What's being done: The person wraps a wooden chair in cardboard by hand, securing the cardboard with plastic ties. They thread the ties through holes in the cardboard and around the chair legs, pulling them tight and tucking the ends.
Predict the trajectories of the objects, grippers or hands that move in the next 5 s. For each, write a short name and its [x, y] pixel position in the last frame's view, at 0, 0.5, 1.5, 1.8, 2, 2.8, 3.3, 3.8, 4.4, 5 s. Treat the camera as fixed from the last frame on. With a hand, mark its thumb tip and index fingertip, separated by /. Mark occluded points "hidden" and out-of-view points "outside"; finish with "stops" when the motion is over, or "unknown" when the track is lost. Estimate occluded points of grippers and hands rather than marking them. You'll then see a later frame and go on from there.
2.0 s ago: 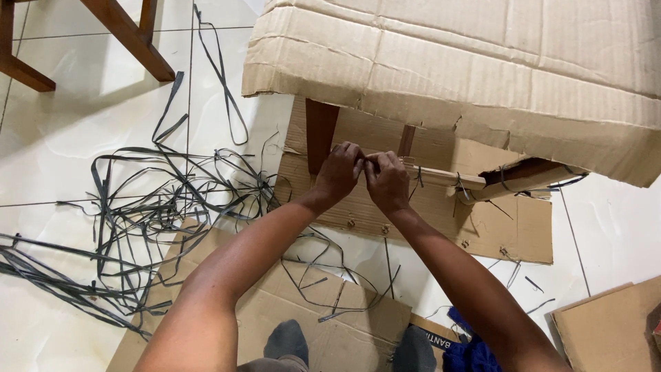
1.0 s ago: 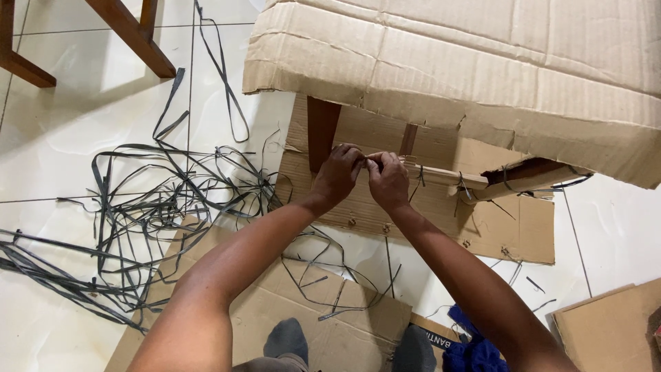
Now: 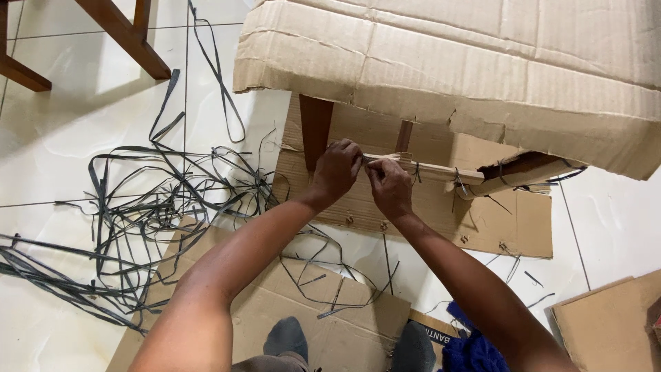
wooden chair partly wrapped in cardboard: [418, 132] [418, 132] [418, 132] [418, 132] [418, 132] [424, 128] [423, 138] [438, 131] [444, 116] [454, 141]
large creased cardboard cover: [449, 61] [449, 61] [449, 61] [449, 61] [449, 61] [449, 61] [449, 61] [483, 69] [490, 66] [546, 139]
black plastic tie: [364, 161] [363, 162] [363, 168] [371, 175] stops
left hand: [358, 158]/[358, 158] [359, 156]/[358, 154] [357, 155]/[358, 154] [341, 171]/[354, 165] [321, 174]/[323, 170] [313, 120]/[311, 100] [317, 129]/[312, 109] [343, 131]/[333, 108] [381, 169]/[368, 143] [384, 233]/[378, 222]
right hand: [367, 167]/[369, 168] [366, 171]/[368, 171] [357, 198]/[357, 196] [379, 212]/[379, 211] [405, 206]/[405, 204] [527, 160]/[537, 163] [557, 159]/[577, 164] [578, 138]/[606, 140] [605, 109]/[630, 101] [499, 220]/[502, 210]

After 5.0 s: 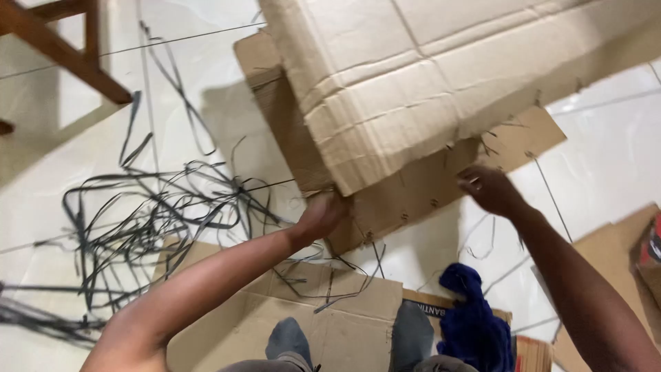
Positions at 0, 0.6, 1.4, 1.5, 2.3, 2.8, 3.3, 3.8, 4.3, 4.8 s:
large creased cardboard cover: [439, 62] [439, 62] [439, 62] [439, 62] [439, 62] [439, 62] [439, 62] [439, 62] [433, 68] [421, 50]
small folded cardboard piece: [532, 354] [532, 354] outside [659, 358] [527, 256] [349, 225] [356, 201] [357, 206] [358, 194] [358, 181]
left hand: [354, 211]/[348, 202] [469, 282]/[460, 284] [516, 314]/[509, 312] [536, 309]/[525, 294] [449, 261]/[451, 206] [361, 224]/[353, 219] [356, 189]/[344, 156] [363, 193]/[358, 166] [367, 191]/[360, 158] [365, 191]/[354, 153]
right hand: [460, 184]/[462, 175] [537, 299]/[537, 293] [565, 370]/[564, 371] [593, 348]/[594, 349] [449, 230]/[452, 220] [372, 188]/[368, 192] [377, 179]/[375, 177] [403, 205]/[416, 189] [395, 140]/[387, 129] [411, 117]/[394, 79]

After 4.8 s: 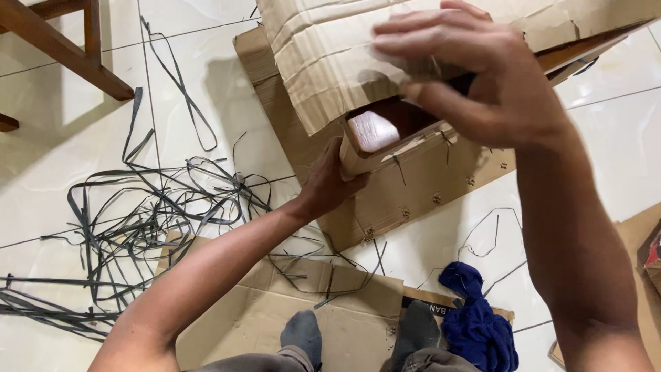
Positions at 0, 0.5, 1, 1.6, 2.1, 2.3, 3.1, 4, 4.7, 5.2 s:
black plastic tie: hidden hidden hidden hidden hidden hidden [177, 205] [301, 200] [367, 189] [380, 164]
left hand: [366, 178]/[355, 141] [375, 174]/[359, 137] [374, 178]/[357, 142] [346, 194]/[337, 141] [220, 191]/[219, 183] [199, 200]/[198, 198] [172, 211]/[174, 212] [295, 203]/[298, 200] [343, 182]/[341, 152] [362, 170]/[345, 130]
right hand: [403, 92]/[386, 52] [384, 192]/[372, 171] [360, 191]/[364, 171] [370, 219]/[376, 203] [350, 259]/[346, 256] [336, 265]/[334, 262] [324, 269]/[324, 269] [317, 203]/[315, 186] [396, 200]/[394, 199] [381, 172]/[387, 148]

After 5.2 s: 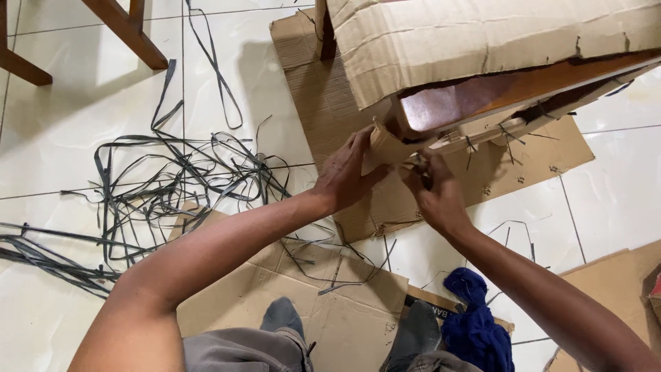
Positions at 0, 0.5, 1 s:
left hand: [386, 168]/[374, 127] [392, 163]/[379, 113] [391, 166]/[385, 118]
right hand: [405, 173]/[414, 150] [399, 160]/[411, 146] [385, 158]/[404, 145]

